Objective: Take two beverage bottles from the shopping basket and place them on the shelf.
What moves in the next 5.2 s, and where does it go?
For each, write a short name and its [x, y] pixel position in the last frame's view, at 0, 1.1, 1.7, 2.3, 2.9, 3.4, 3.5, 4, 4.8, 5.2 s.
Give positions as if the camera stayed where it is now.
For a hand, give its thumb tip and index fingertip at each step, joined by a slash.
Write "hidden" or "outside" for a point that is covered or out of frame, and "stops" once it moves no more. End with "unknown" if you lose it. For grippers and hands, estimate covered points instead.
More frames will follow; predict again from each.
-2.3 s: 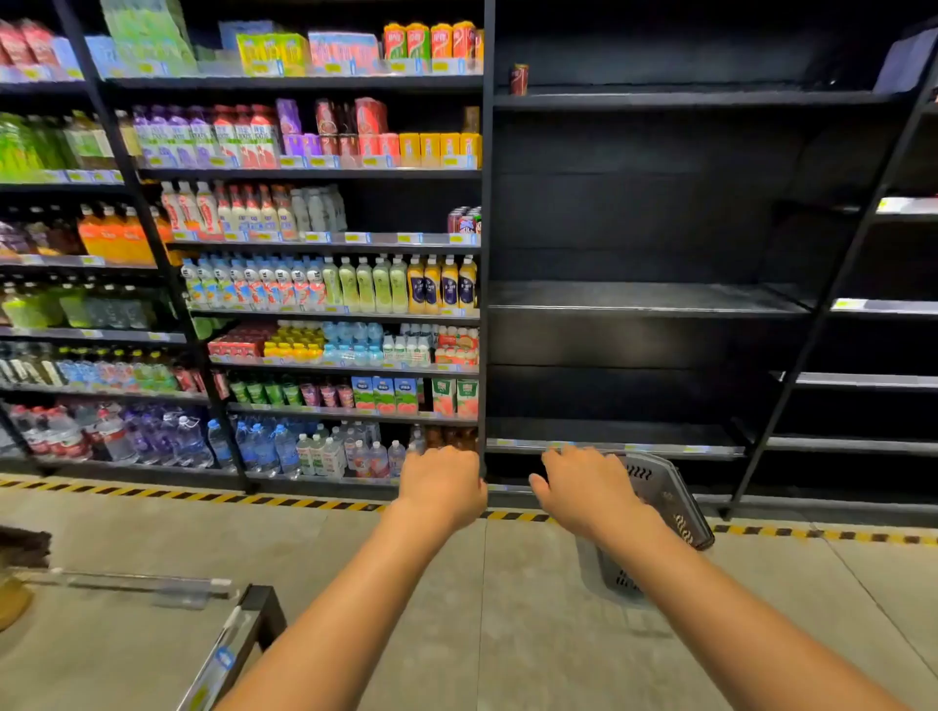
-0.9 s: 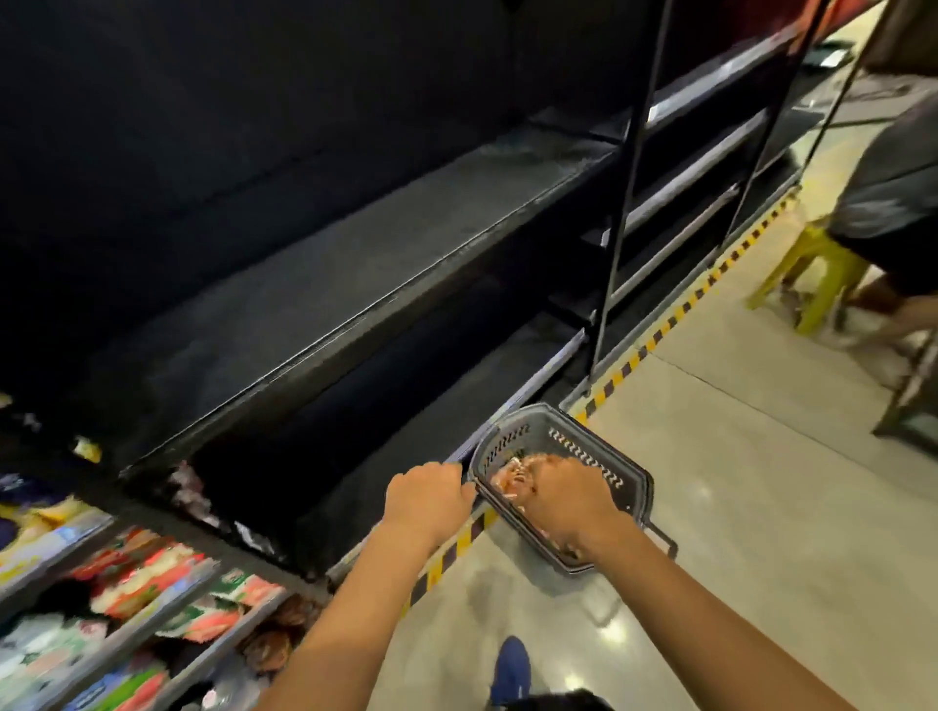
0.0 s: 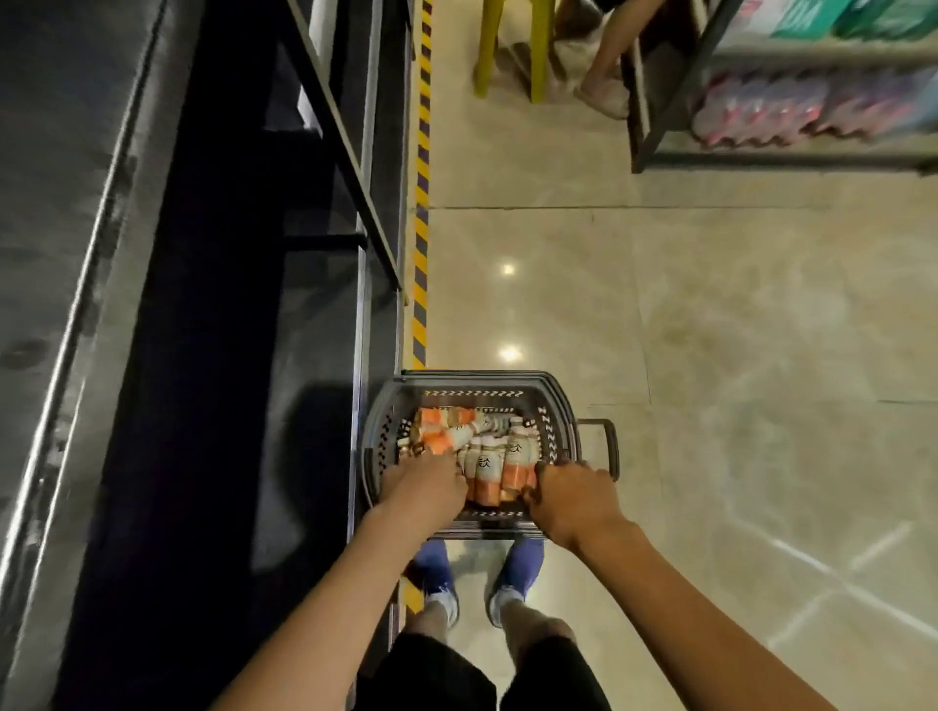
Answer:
white and orange Tanbing coffee bottle: [490, 472] [494, 472] [490, 408] [462, 434] hidden hidden hidden hidden hidden hidden
white and orange Tanbing coffee bottle: [519, 460] [521, 454] [558, 398] [630, 359] hidden hidden hidden hidden hidden hidden
left hand: [463, 468]/[453, 476] [505, 463]/[489, 465] [517, 394]/[496, 388] [502, 372]/[449, 363] unknown
right hand: [525, 485]/[541, 480] [503, 446]/[529, 451] [536, 381]/[559, 384] [575, 341]/[608, 308] unknown

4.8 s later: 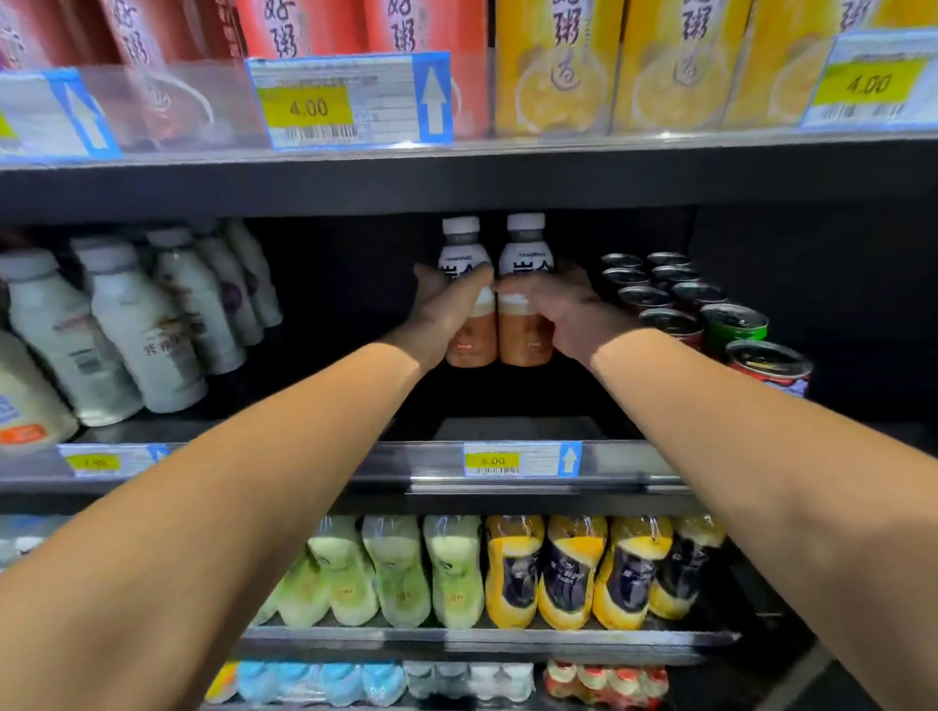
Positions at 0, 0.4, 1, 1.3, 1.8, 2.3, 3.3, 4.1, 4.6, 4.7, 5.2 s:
white and orange Tanbing coffee bottle: [466, 293] [466, 282] [462, 270] stops
white and orange Tanbing coffee bottle: [525, 290] [517, 282] [510, 270] stops
left hand: [494, 266]/[442, 270] [499, 272]/[457, 266] [487, 270]/[459, 276] [484, 270]/[462, 275] [488, 265]/[455, 276] [490, 298]/[478, 298] outside outside outside outside outside
right hand: [485, 286]/[516, 273] [478, 284]/[521, 265] [480, 279]/[523, 264] [486, 281]/[526, 264] [485, 275]/[522, 267] [508, 279]/[514, 285] outside outside outside outside outside

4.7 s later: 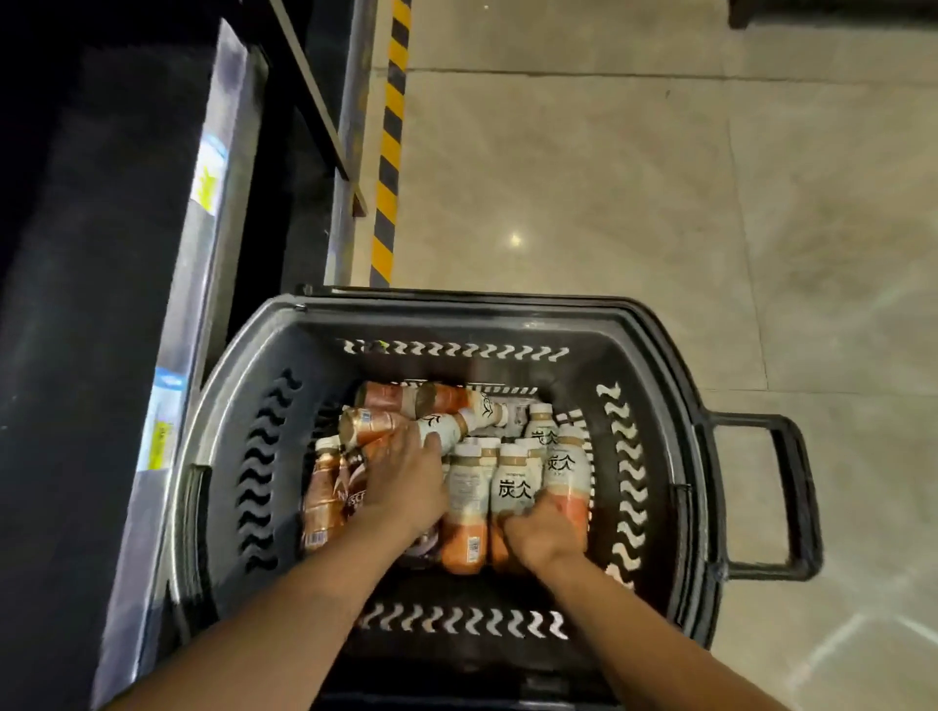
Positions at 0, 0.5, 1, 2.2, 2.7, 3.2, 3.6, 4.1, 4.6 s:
white and orange Tanbing coffee bottle: [431, 435] [439, 430] [391, 542] hidden hidden hidden hidden hidden hidden
left hand: [445, 478]/[435, 433] [441, 453]/[426, 411] [435, 539]/[405, 500] unknown
right hand: [503, 519]/[529, 504] [484, 480]/[529, 487] [481, 489]/[515, 471] unknown

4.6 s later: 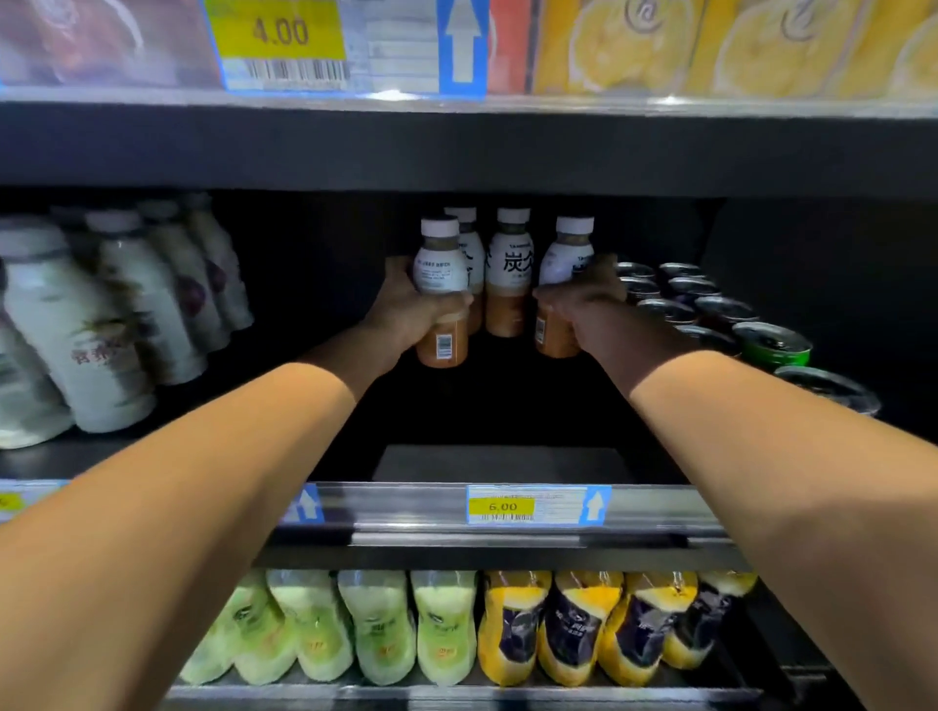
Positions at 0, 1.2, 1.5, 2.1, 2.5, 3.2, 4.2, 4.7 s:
white and orange Tanbing coffee bottle: [564, 287] [562, 267] [562, 267] [555, 276] stops
left hand: [468, 300]/[424, 266] [485, 291]/[467, 279] [485, 292]/[471, 279] [462, 285]/[463, 281] [579, 346]/[551, 352] outside outside outside
right hand: [532, 286]/[584, 268] [533, 283]/[598, 248] [536, 284]/[604, 248] [538, 250]/[576, 230] [624, 354]/[650, 414] unknown

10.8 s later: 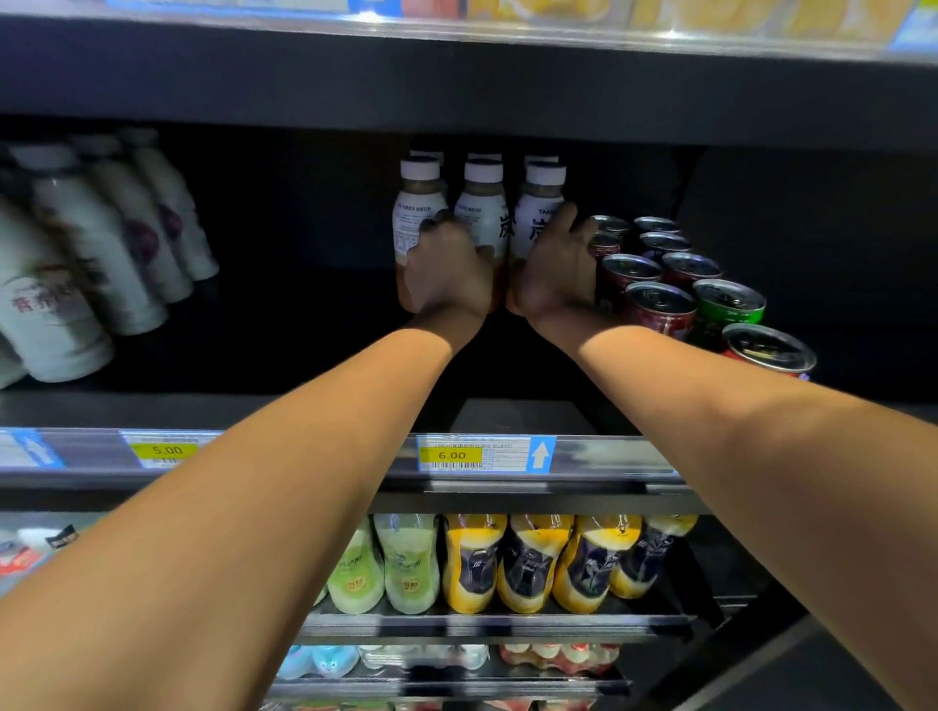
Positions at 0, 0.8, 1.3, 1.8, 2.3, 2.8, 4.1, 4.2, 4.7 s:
white and orange Tanbing coffee bottle: [482, 235] [520, 239] hidden hidden hidden hidden hidden hidden hidden
white and orange Tanbing coffee bottle: [536, 236] [587, 240] hidden hidden hidden hidden hidden hidden hidden
left hand: [482, 242]/[454, 231] [654, 328]/[603, 352] outside outside outside outside outside outside outside
right hand: [523, 254]/[564, 213] [670, 344]/[685, 375] outside outside outside outside outside outside outside

